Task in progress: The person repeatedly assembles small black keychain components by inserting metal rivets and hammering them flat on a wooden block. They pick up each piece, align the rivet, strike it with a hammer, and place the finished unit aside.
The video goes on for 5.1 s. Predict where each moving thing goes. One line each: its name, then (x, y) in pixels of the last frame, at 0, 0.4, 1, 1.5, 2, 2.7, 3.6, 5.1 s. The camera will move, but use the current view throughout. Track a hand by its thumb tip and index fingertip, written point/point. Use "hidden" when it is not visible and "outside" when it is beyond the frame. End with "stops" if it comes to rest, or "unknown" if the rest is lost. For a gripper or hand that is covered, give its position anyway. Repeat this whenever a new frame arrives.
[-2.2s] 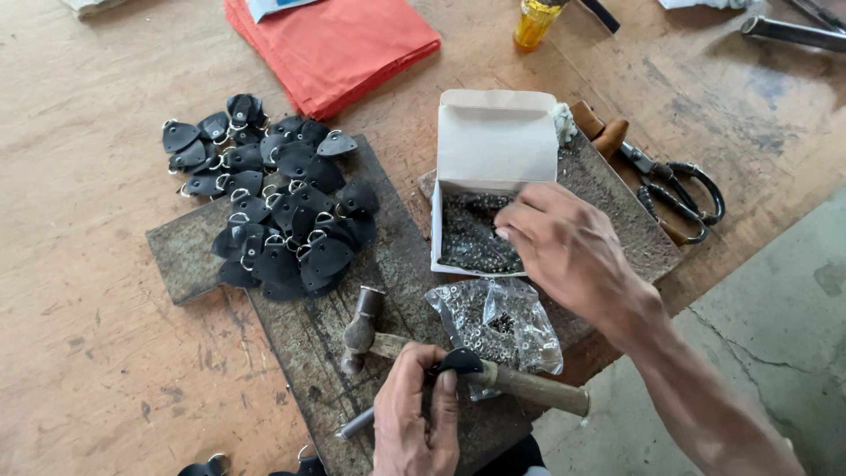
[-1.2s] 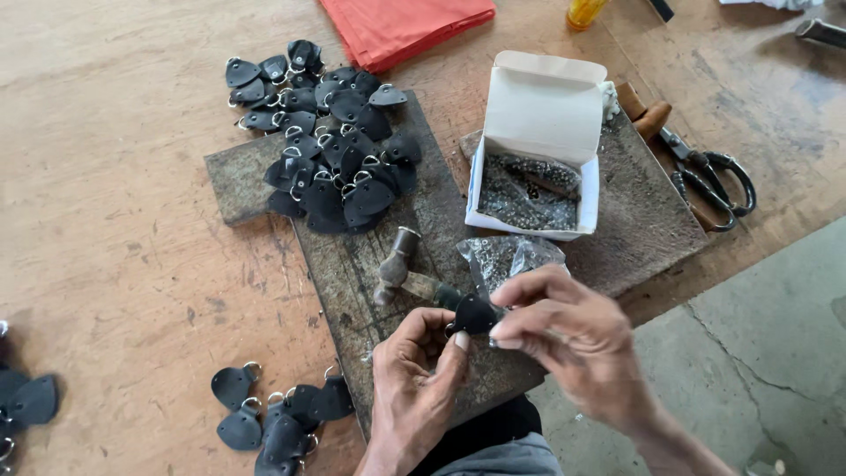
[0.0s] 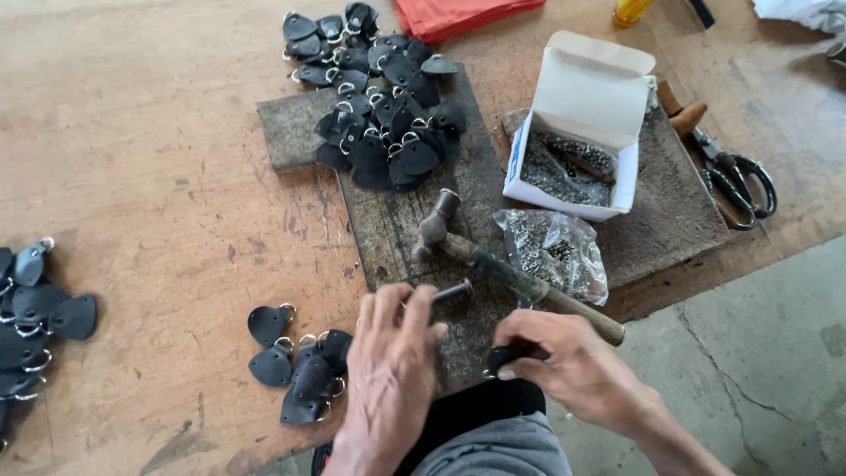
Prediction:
ball-peen hammer with wooden handle: (505, 275) (505, 275) (505, 275) (505, 275) (505, 275) (498, 266) (537, 367) (518, 281)
steel rivet-setting punch: (438, 295) (404, 297) (420, 330) (423, 368) (431, 367) (456, 379) (453, 365) (436, 298)
black leather keychain tab with ring: (508, 357) (446, 344) (446, 342) (450, 363) (454, 366) (457, 380) hidden (481, 308)
left hand: (435, 333)/(430, 296) (394, 318)/(387, 308) (440, 343)/(432, 331) (443, 364)/(438, 357) (447, 368)/(440, 357) (453, 372)/(454, 355) (458, 362)/(452, 353) (454, 321)/(456, 308)
right hand: (502, 372)/(499, 342) (480, 346)/(452, 326) (455, 391)/(450, 367) (465, 388)/(456, 383) (470, 393)/(462, 388) (470, 251)/(484, 247) (538, 398)/(509, 340) (488, 301)/(488, 292)

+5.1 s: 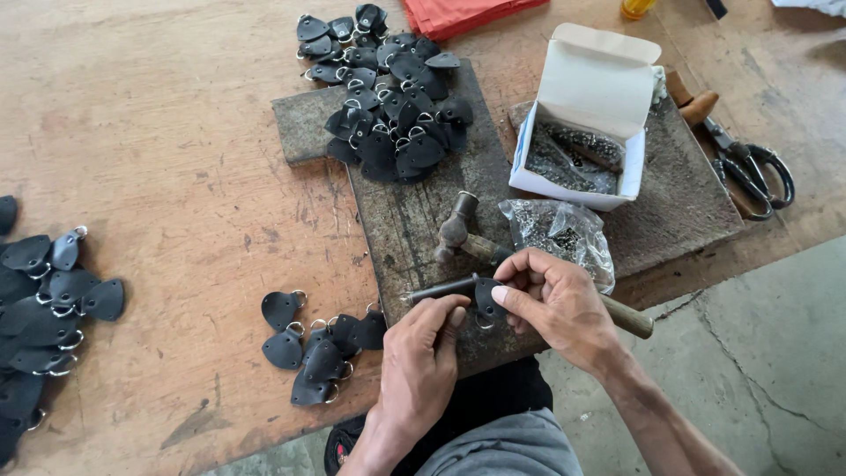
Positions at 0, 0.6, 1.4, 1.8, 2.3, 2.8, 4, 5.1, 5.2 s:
black leather keychain tab with ring: (489, 299) (470, 329) (383, 150) stops
black leather keychain tab with ring: (370, 331) (370, 331) (371, 333) (440, 314) (473, 306) (519, 326) (526, 279) (505, 283) (502, 284)
left hand: (462, 312)/(465, 299) (461, 334)/(467, 310) (378, 342)/(367, 326) (448, 325)/(442, 300) (469, 312)/(467, 291) (490, 336)/(497, 319) (505, 299)/(517, 263) (489, 301)/(489, 287) (490, 307)/(491, 296)
right hand: (497, 294)/(498, 285) (497, 340)/(492, 332) (507, 232)/(498, 205) (568, 263)/(566, 250) (560, 251)/(564, 244) (543, 280)/(543, 284) (578, 179)/(576, 177) (523, 293)/(522, 284) (511, 305)/(503, 301)

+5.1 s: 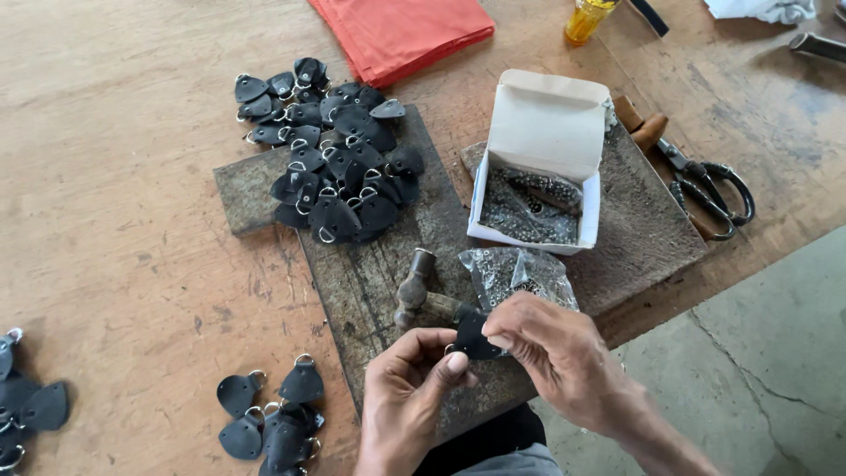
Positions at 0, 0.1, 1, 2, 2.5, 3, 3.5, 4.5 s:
ball-peen hammer with wooden handle: (489, 327) (489, 327) (489, 327) (489, 327) (489, 327) (489, 327) (489, 327) outside
steel rivet-setting punch: (398, 356) (398, 356) (398, 356) (364, 368) (398, 395) (396, 405) (417, 420) (441, 414)
black leather keychain tab with ring: (475, 336) (472, 337) (480, 389) (441, 386) (441, 398) (435, 399) (437, 416) hidden
left hand: (463, 353)/(462, 334) (464, 359)/(465, 343) (477, 405)/(473, 397) (368, 379)/(370, 358) (427, 390)/(423, 377) (422, 396)/(416, 385) (434, 405)/(430, 392) (444, 398)/(443, 381)
right hand: (494, 344)/(493, 335) (484, 358)/(475, 355) (492, 394)/(489, 369) (454, 444)/(451, 409) (456, 422)/(447, 413) (448, 426)/(444, 418) (469, 345)/(469, 309) outside/(787, 449)

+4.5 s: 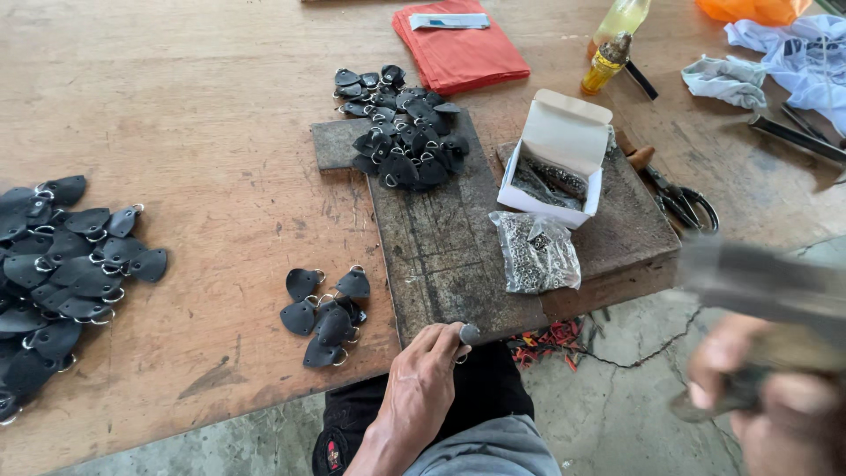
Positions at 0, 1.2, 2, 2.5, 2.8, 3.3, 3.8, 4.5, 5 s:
ball-peen hammer with wooden handle: (753, 337) (497, 269) stops
steel rivet-setting punch: (468, 337) (431, 298) (452, 280) stops
black leather keychain tab with ring: hidden (457, 343) (467, 311) (420, 159) stops
black leather keychain tab with ring: (353, 284) (353, 284) (353, 284) (380, 282) (411, 286) (480, 292) (495, 305) (494, 302) (506, 305)
left hand: (462, 350)/(464, 332) (443, 324)/(435, 316) (363, 324)/(346, 290) (385, 311)/(379, 296) (414, 323)/(409, 303) (466, 334)/(472, 316) (466, 340)/(476, 326) (466, 331)/(473, 318) (468, 338)/(479, 327)
right hand: (789, 381)/(733, 361) (463, 368)/(462, 341) (481, 337)/(487, 324) (492, 284)/(484, 262) (567, 294)/(562, 283) (548, 290)/(544, 285) (538, 286)/(535, 277) (544, 276)/(540, 271) (502, 326)/(498, 306)

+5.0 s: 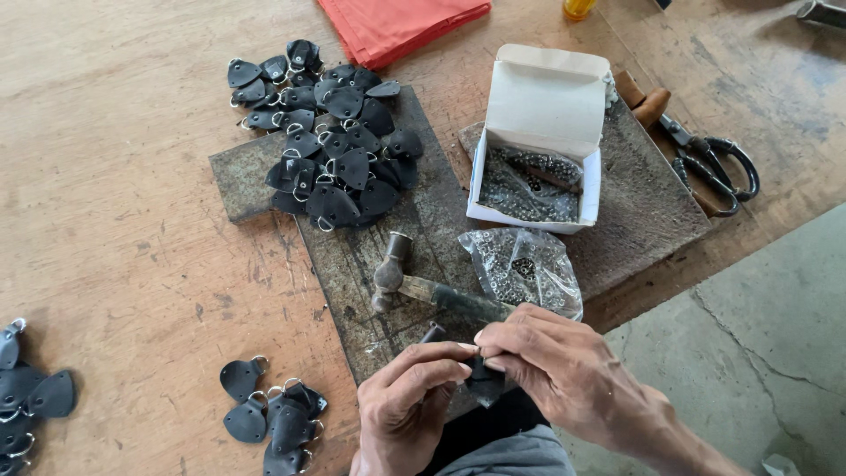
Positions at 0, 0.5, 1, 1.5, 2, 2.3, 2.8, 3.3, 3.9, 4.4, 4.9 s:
steel rivet-setting punch: (428, 337) (428, 337) (428, 337) (428, 337) (428, 337) (428, 337) (428, 337) (428, 337) (428, 337) (404, 331) (387, 340)
black leather keychain tab with ring: (484, 379) (488, 365) (483, 328) (457, 311) (462, 306) (457, 290) (454, 290) (453, 303) (471, 320) (456, 357) (446, 357)
left hand: (455, 374)/(464, 369) (448, 374)/(473, 357) (467, 342)/(466, 327) (444, 326)/(443, 320) (447, 322)/(446, 312) (447, 311)/(449, 296) (446, 309)/(449, 300) (454, 332)/(454, 324) (457, 356)/(457, 329) (398, 347)/(394, 332) (402, 357)/(393, 348)
right hand: (491, 363)/(482, 343) (489, 360)/(481, 332) (547, 201)/(548, 197) (537, 203)/(538, 197) (542, 202)/(551, 199) (539, 187)/(535, 184) (482, 316)/(478, 307) (467, 323)/(462, 315) (474, 334)/(487, 310) (459, 365)/(447, 334) (456, 350)/(444, 324)

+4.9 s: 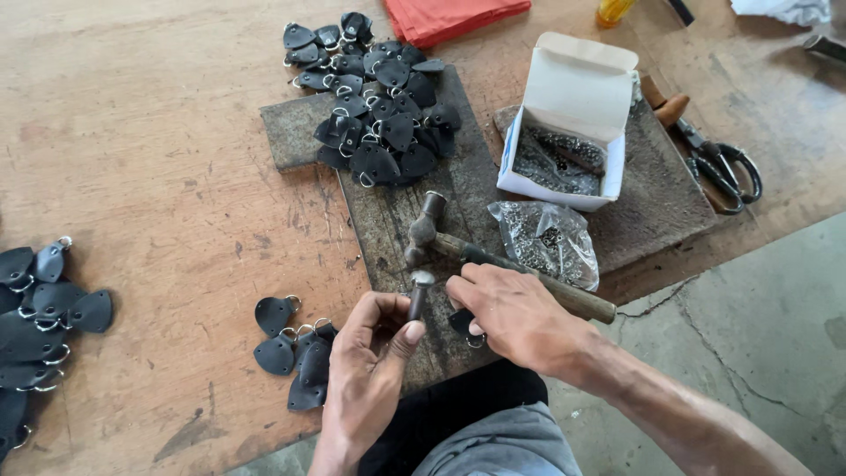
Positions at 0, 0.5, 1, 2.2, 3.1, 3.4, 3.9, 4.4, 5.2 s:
ball-peen hammer with wooden handle: (497, 266) (497, 266) (497, 266) (524, 283) (533, 278) (496, 256) (491, 264) stops
steel rivet-setting punch: (418, 299) (413, 317) (427, 326) (462, 348) (430, 327) (423, 329) (438, 290) (429, 289) (429, 289)
black leather keychain tab with ring: (464, 324) (464, 324) (455, 349) (458, 354) (458, 354) (458, 354) (470, 341) (482, 328) (424, 171)
left hand: (423, 323)/(413, 316) (436, 335)/(432, 319) (444, 339)/(435, 333) (463, 356)/(463, 336) (443, 327)/(438, 319) (440, 332)/(433, 324) (433, 313)/(430, 278) (454, 352)/(467, 316) (341, 334)/(340, 292)
right hand: (471, 326)/(462, 300) (478, 359)/(469, 344) (468, 376)/(460, 368) (520, 282)/(525, 270) (533, 296)/(518, 240) (467, 279)/(461, 228) (472, 365)/(463, 350) (495, 346)/(484, 334) (510, 231)/(501, 199)

